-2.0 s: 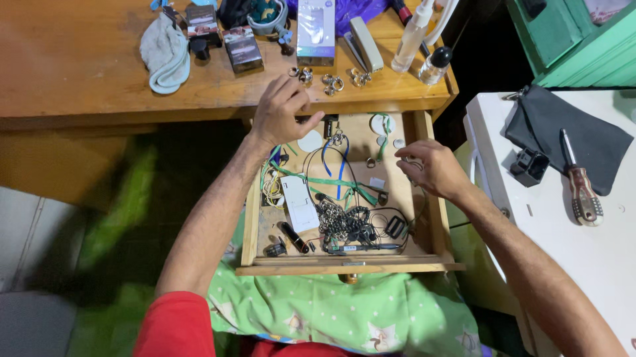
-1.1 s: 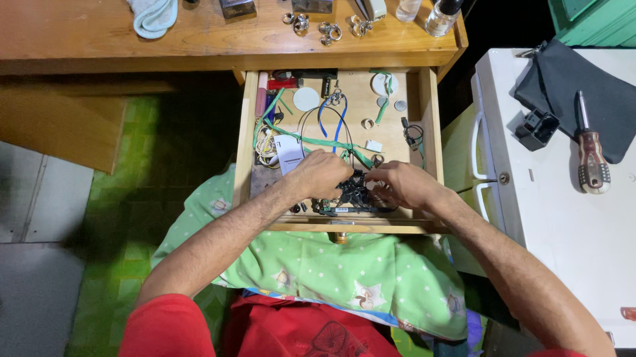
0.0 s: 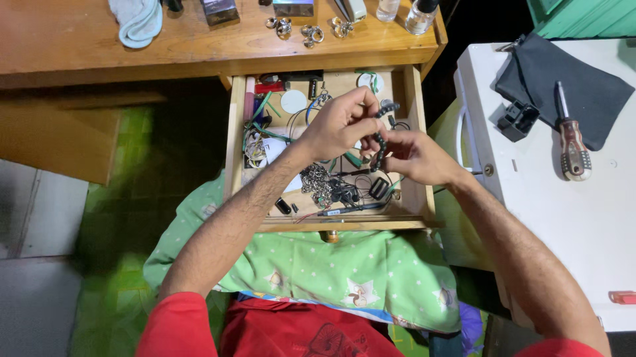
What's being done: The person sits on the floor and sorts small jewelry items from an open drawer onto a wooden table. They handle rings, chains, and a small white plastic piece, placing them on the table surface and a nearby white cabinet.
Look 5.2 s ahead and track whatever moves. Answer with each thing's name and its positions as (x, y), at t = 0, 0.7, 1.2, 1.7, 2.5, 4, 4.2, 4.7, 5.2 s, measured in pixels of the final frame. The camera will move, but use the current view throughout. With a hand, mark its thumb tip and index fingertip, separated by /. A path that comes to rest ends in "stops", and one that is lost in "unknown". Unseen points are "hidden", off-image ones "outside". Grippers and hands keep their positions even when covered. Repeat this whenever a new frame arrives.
black bead necklace: (381, 139) (505, 67) (525, 63) (526, 67) (510, 67) (517, 77) stops
silver link chain: (316, 183) (316, 183) (316, 183) (316, 183) (316, 183) (327, 186) (325, 184) (326, 174) (344, 139)
left hand: (379, 121)/(370, 118) (438, 115)/(432, 110) (438, 140)/(433, 134) (426, 142)/(421, 138) (407, 143)/(401, 140) (316, 171)/(321, 166) (324, 167)/(326, 160) (336, 146)/(333, 142) (340, 103)/(342, 104)
right hand: (379, 163)/(365, 145) (506, 72)/(504, 67) (543, 65)/(558, 54) (556, 82)/(563, 74) (507, 78)/(514, 69) (348, 174)/(346, 165) (345, 174)/(343, 163) (333, 183)/(337, 166) (340, 156)/(342, 157)

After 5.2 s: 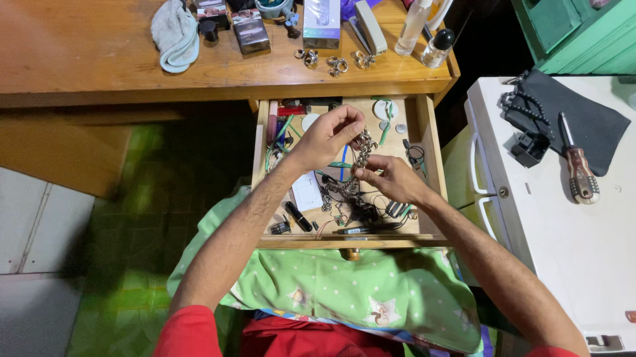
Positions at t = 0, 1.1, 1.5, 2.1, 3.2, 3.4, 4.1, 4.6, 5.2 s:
silver link chain: (361, 159) (382, 123) (388, 97) (360, 98) (376, 112) (384, 108) (383, 138) (386, 148) (402, 101)
left hand: (361, 126)/(362, 127) (361, 88)/(364, 85) (372, 72)/(375, 68) (340, 79)/(342, 76) (349, 104)/(344, 117) (379, 86)/(371, 99) (384, 113)/(371, 118) (389, 121)/(372, 128) (386, 116)/(370, 136)
right hand: (357, 175)/(357, 176) (387, 132)/(381, 135) (393, 136)/(390, 143) (459, 127)/(453, 137) (501, 87)/(482, 93) (493, 91)/(475, 79) (459, 98)/(447, 89) (411, 126)/(407, 108) (417, 98)/(414, 93)

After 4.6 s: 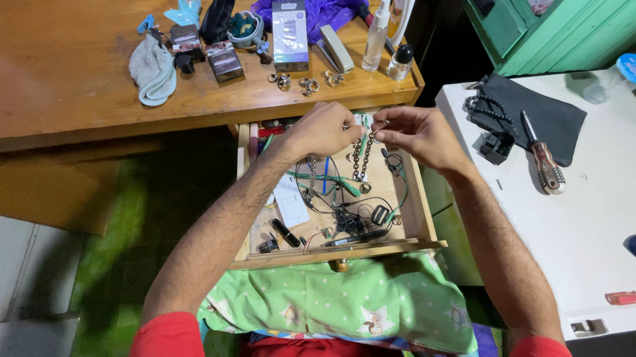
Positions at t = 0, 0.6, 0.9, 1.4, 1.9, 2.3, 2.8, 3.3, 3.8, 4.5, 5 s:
silver link chain: (357, 157) (366, 113) (366, 104) (339, 114) (345, 114) (317, 146) (330, 168) (333, 172) (327, 168) stops
left hand: (361, 131)/(347, 139) (356, 127)/(345, 148) (324, 133)/(322, 150) (319, 60)/(319, 88) (321, 79)/(316, 102) (324, 103)/(318, 123) (315, 124)/(309, 142) (311, 134)/(308, 149) (307, 139)/(305, 154) (307, 147)/(306, 161) (313, 150)/(314, 166)
right hand: (381, 135)/(376, 118) (383, 109)/(380, 104) (426, 69)/(422, 69) (416, 96)/(414, 96) (428, 84)/(424, 77) (425, 86)/(418, 86) (420, 95)/(421, 93) (400, 110)/(399, 111) (385, 129)/(385, 130) (356, 167)/(357, 162) (344, 171)/(345, 164)

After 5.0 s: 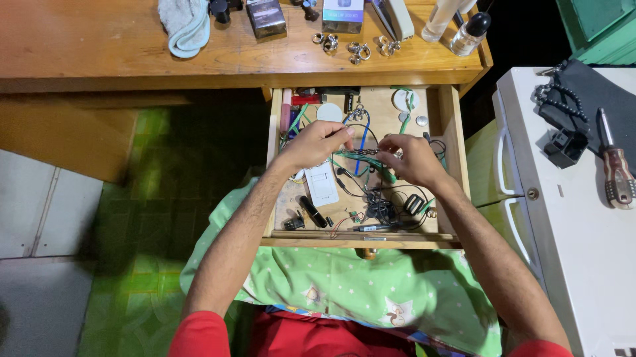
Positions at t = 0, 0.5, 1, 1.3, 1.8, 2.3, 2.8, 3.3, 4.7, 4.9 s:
silver link chain: (362, 153) (352, 144) (361, 143) (362, 145) (361, 157) (359, 161) (355, 164) (362, 157) (421, 50) (392, 35)
left hand: (353, 131)/(350, 149) (350, 123)/(352, 154) (357, 143)/(360, 152) (359, 144)/(359, 153) (361, 153)/(357, 153) (354, 160)/(358, 149) (342, 164)/(347, 154) (367, 179)/(367, 153) (448, 9)/(445, 44) outside/(414, 14)
right hand: (381, 157)/(383, 149) (365, 144)/(357, 141) (368, 144)/(368, 137) (367, 144)/(364, 133) (368, 151)/(366, 142) (364, 157)/(361, 148) (364, 166)/(364, 154) (373, 150)/(369, 143) (407, 114)/(390, 108) (384, 142)/(378, 141)

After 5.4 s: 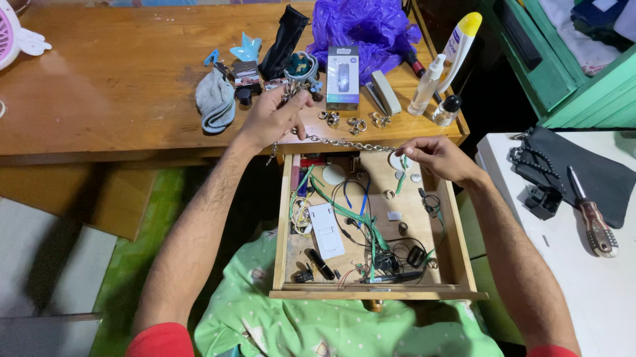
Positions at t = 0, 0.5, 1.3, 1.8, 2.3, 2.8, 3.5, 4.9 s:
silver link chain: (310, 137) (314, 129) (331, 120) (329, 120) (331, 120) (325, 117) (304, 121) (289, 123)
light blue-gray sock: (216, 101) (216, 101) (216, 101) (216, 101) (216, 101) (216, 101) (216, 101) (209, 89)
left hand: (304, 94)/(309, 106) (306, 113)/(306, 121) (315, 117)/(309, 114) (316, 122)/(310, 119) (316, 126)/(313, 118) (307, 120)/(305, 113) (256, 109)/(251, 106) (222, 133)/(215, 112)
right hand: (407, 151)/(399, 155) (397, 137)/(391, 129) (402, 125)/(397, 114) (398, 122)/(397, 110) (352, 136)/(353, 120) (350, 148)/(354, 122) (351, 151)/(349, 120) (279, 140)/(277, 119)

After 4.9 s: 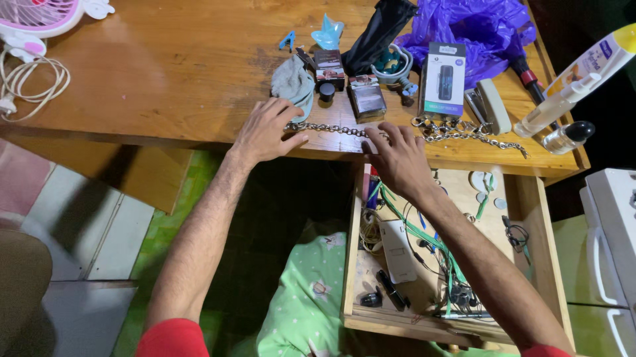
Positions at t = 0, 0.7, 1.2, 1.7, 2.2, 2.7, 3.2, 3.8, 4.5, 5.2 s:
silver link chain: (383, 136) (391, 129) (369, 124) (373, 127) (373, 128) (369, 128) (371, 131) (363, 129) (362, 132) (369, 138)
light blue-gray sock: (293, 85) (276, 72) (274, 74) (273, 79) stops
left hand: (305, 139)/(299, 114) (312, 147)/(307, 108) (304, 152)/(294, 112) (287, 150)/(274, 110) (312, 164)/(296, 113) (364, 134)/(362, 122) (355, 133)/(357, 127) (406, 167)/(399, 127) (396, 170)/(394, 135) (406, 187)/(406, 160)
right hand: (367, 154)/(368, 129) (348, 162)/(351, 124) (355, 165)/(358, 128) (370, 163)/(389, 121) (370, 163)/(385, 123) (369, 162)/(379, 126) (371, 164)/(381, 126) (438, 173)/(466, 138) (458, 178)/(485, 144) (485, 195)/(513, 159)

